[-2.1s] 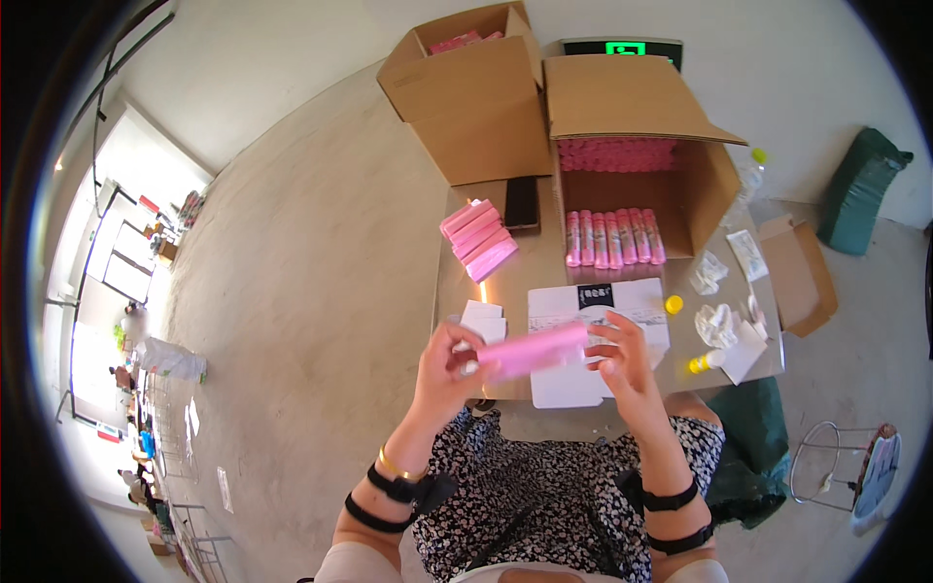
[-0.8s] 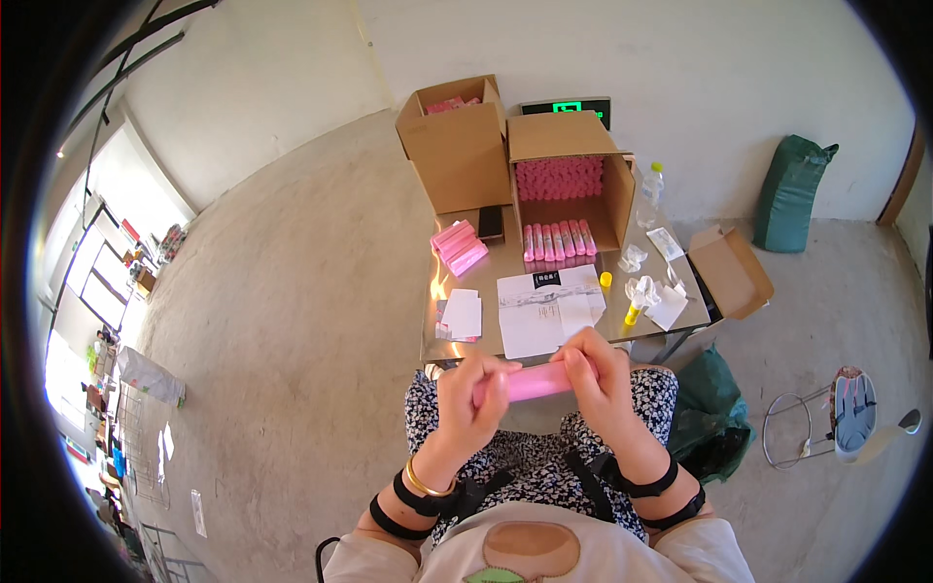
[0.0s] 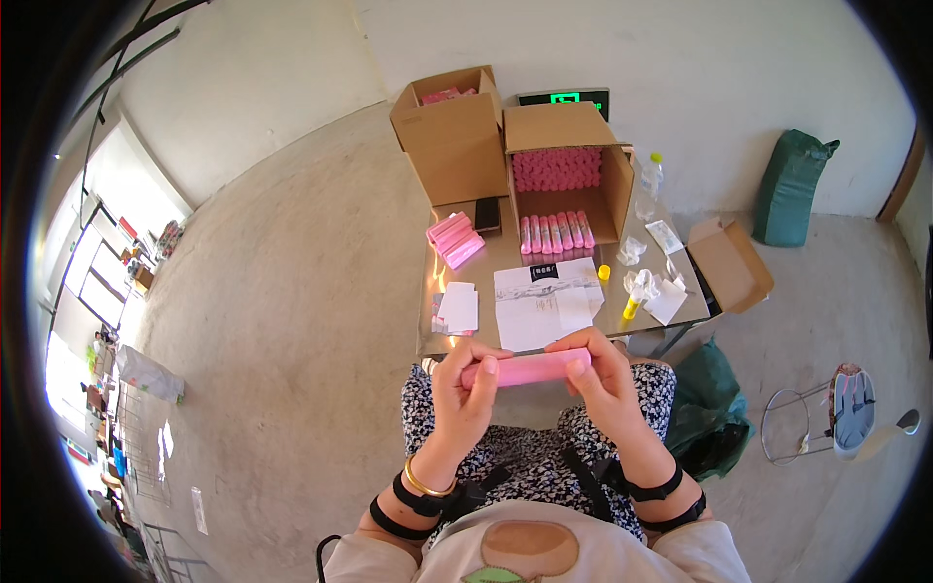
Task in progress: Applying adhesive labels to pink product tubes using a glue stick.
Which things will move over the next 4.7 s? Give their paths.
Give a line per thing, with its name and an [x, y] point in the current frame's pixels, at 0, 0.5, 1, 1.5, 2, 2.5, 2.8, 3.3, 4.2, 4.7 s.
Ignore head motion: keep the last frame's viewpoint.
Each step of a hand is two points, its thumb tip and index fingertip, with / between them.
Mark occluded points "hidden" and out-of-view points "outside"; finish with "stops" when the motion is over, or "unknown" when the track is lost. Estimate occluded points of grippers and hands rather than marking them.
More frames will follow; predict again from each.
pink tube-shaped roll: [526, 369] [535, 364] [527, 362] [541, 370] [612, 355] [636, 351] [641, 355] [638, 354] [631, 353] [627, 353]
left hand: [492, 356]/[503, 363] [502, 360]/[505, 345] [500, 369]/[494, 348] [521, 372]/[519, 349] [558, 340]/[558, 342] [559, 324]/[543, 323] [550, 324]/[540, 325] [546, 323]/[542, 321] [585, 341]/[581, 332] [569, 322]/[565, 321]
right hand: [563, 360]/[559, 361] [568, 369]/[569, 351] [576, 366]/[584, 351] [580, 366]/[569, 360] [637, 361]/[634, 356] [659, 359]/[657, 354] stops

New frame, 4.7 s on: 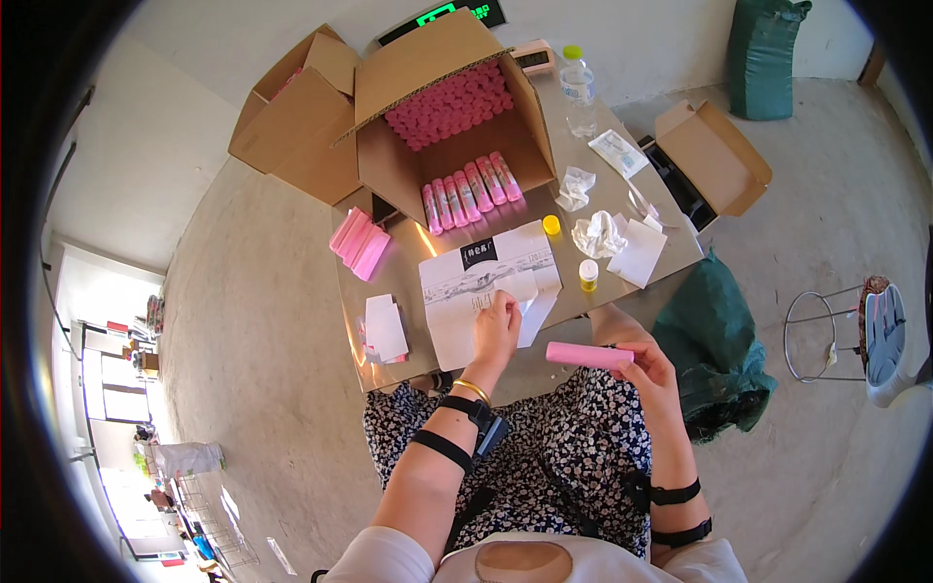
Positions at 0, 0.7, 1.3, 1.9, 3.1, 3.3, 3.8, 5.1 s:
pink tube-shaped roll: [590, 356] [491, 337] [538, 318] [444, 442] [436, 548] [429, 555] [422, 553] [426, 539]
white-backed printed paper label: [522, 299] [497, 279] [399, 318] [438, 475] [400, 576] stops
left hand: [516, 308]/[511, 306] [487, 272]/[481, 268] [420, 331]/[414, 335] [494, 507]/[479, 514] [434, 570]/[417, 537] [438, 571]/[430, 539] [416, 562]/[421, 542] [417, 545]/[421, 530]
right hand: [625, 359]/[623, 347] [512, 327]/[509, 317] [571, 331]/[550, 318] [509, 466]/[499, 434] [514, 577]/[504, 546] [504, 579]/[491, 558] [496, 577]/[488, 555] [480, 568]/[464, 567]

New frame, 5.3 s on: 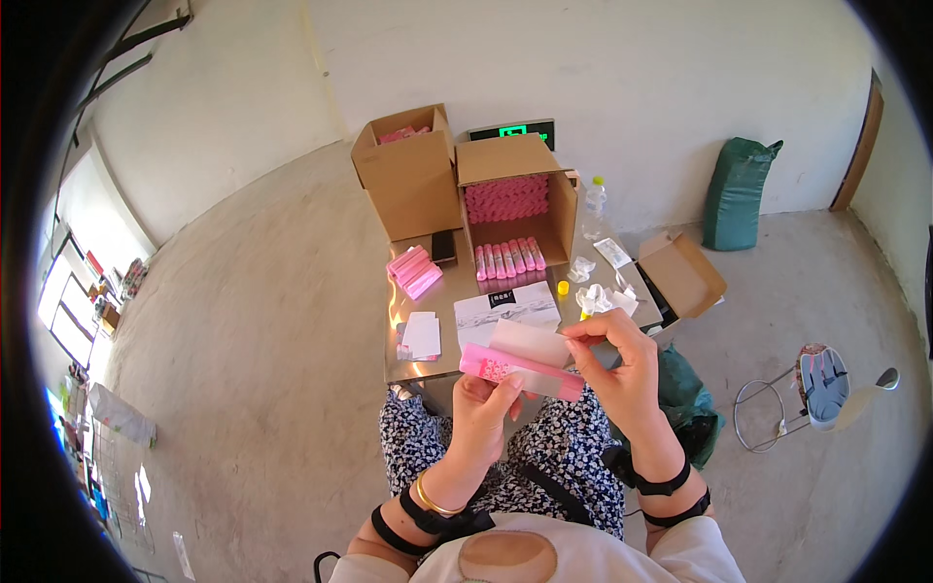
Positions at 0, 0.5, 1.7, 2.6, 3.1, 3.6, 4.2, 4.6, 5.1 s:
pink tube-shaped roll: [522, 373] [517, 376] [495, 377] [527, 382] [522, 384] [524, 382] [529, 380] [516, 376] [478, 365]
white-backed printed paper label: [528, 357] [529, 359] [497, 366] [523, 374] [521, 378] [521, 377] [526, 372] [516, 366] [478, 356]
yellow glue stick: [586, 312] [586, 312] [586, 312] [541, 332] [501, 348] [505, 351] [550, 318] [547, 326] [588, 319]
left hand: [515, 374]/[516, 365] [502, 373]/[511, 364] [489, 373]/[491, 377] [521, 379]/[523, 385] [525, 374]/[529, 381] [528, 372]/[532, 377] [525, 374]/[527, 380] [508, 372]/[514, 375] [471, 366]/[469, 370]
right hand: [575, 347]/[574, 331] [588, 358]/[583, 341] [597, 355]/[605, 345] [547, 337]/[550, 328] [507, 356]/[506, 344] [510, 356]/[509, 344] [557, 318]/[559, 317] [554, 328]/[556, 325] [576, 329]/[591, 313]

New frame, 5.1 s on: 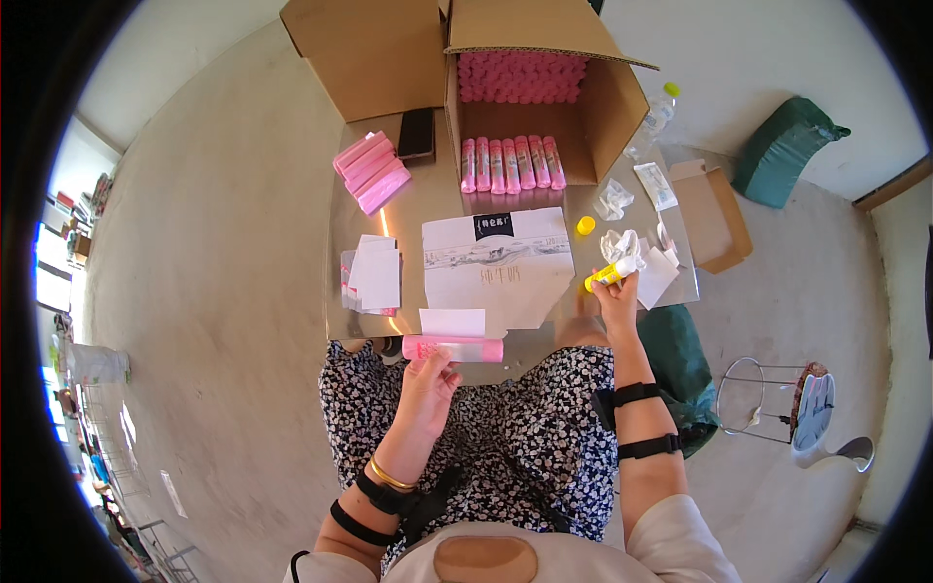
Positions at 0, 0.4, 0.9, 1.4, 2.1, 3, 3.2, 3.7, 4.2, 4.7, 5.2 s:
pink tube-shaped roll: [453, 348] [474, 348] [510, 441] [496, 566] outside outside outside outside outside outside outside
white-backed printed paper label: [453, 334] [471, 327] [504, 417] [495, 563] outside outside outside outside outside outside outside
left hand: [442, 351]/[439, 354] [464, 353]/[456, 337] [496, 448]/[487, 406] outside/[452, 540] outside/[469, 581] outside outside outside outside outside outside
right hand: [592, 284]/[615, 263] [595, 285]/[617, 263] [550, 466]/[567, 402] [535, 568]/[564, 546] [558, 567]/[554, 565] outside outside [568, 582]/[567, 582] outside outside outside

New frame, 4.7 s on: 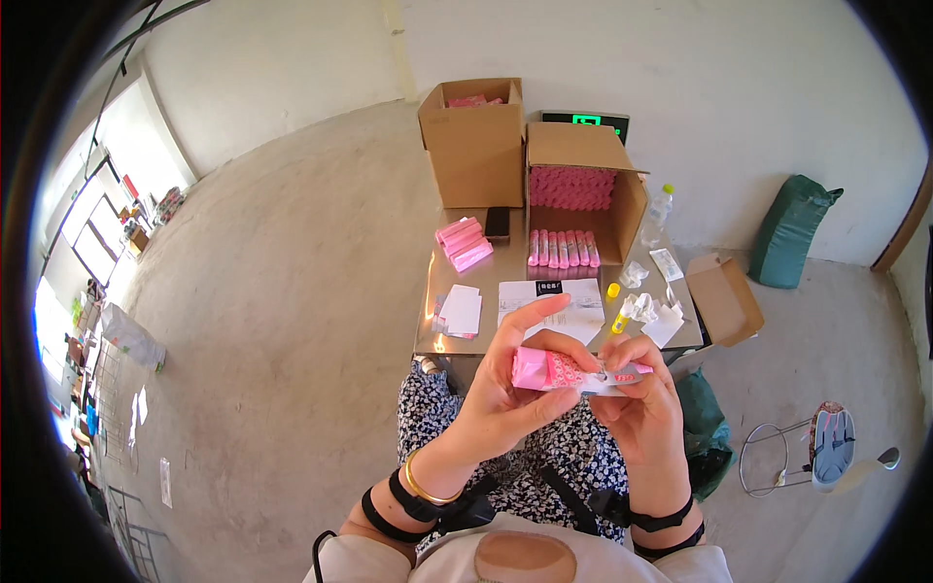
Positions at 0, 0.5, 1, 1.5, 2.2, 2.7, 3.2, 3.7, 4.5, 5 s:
pink tube-shaped roll: [580, 375] [565, 373] [553, 377] [558, 387] [552, 391] [548, 385] [538, 362] [531, 335] [553, 334] [574, 374]
white-backed printed paper label: [588, 377] [571, 376] [552, 378] [557, 388] [552, 391] [548, 385] [538, 362] [531, 335] [553, 334] [574, 375]
yellow glue stick: [621, 321] [621, 321] [621, 321] [621, 321] [621, 321] [621, 321] [621, 321] [621, 321] [632, 328] [670, 347]
left hand: [578, 398]/[561, 299] [560, 384]/[537, 309] [532, 383]/[516, 306] [537, 389]/[517, 314] [521, 359]/[499, 302] [515, 340]/[505, 280] [500, 309]/[509, 278] [517, 314]/[553, 320] [537, 311]/[581, 314] [561, 340]/[590, 376]
right hand: [622, 385]/[619, 365] [610, 398]/[606, 362] [576, 400]/[580, 366] [585, 403]/[585, 375] [574, 413]/[581, 381] [552, 427]/[574, 382] [541, 416]/[581, 377] [624, 338]/[635, 333] [620, 329]/[620, 315] [626, 356]/[649, 321]

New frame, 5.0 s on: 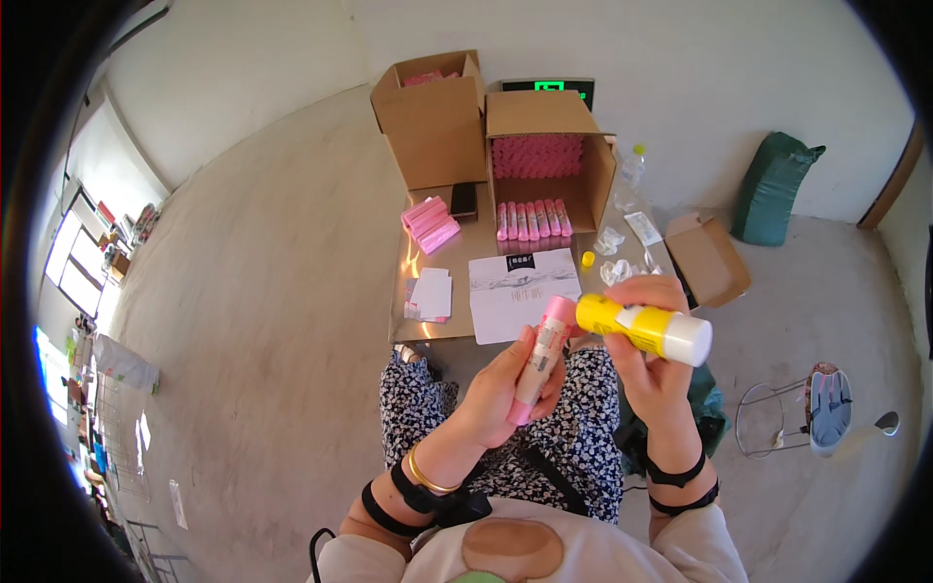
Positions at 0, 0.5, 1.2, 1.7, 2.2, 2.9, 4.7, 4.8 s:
pink tube-shaped roll: [541, 360] [524, 369] [510, 337] [322, 304] [423, 229] [475, 268] [575, 214] [563, 209]
white-backed printed paper label: [541, 361] [524, 369] [510, 337] [327, 301] [425, 230] [475, 268] [575, 214] [563, 208]
yellow glue stick: [643, 328] [630, 370] [613, 333] [630, 307] [627, 295] [609, 288] stops
left hand: [523, 324]/[559, 361] [506, 330]/[544, 373] [490, 307]/[550, 315] [446, 272]/[439, 247] [421, 236]/[416, 227] [479, 270]/[461, 252] [438, 256]/[436, 249] [430, 248]/[429, 241]
right hand: [593, 341]/[616, 301] [585, 379]/[603, 345] [594, 346]/[592, 325] [622, 307]/[621, 304] [617, 295]/[621, 292] [607, 310]/[620, 297] [574, 221]/[581, 211] [557, 229]/[562, 218]

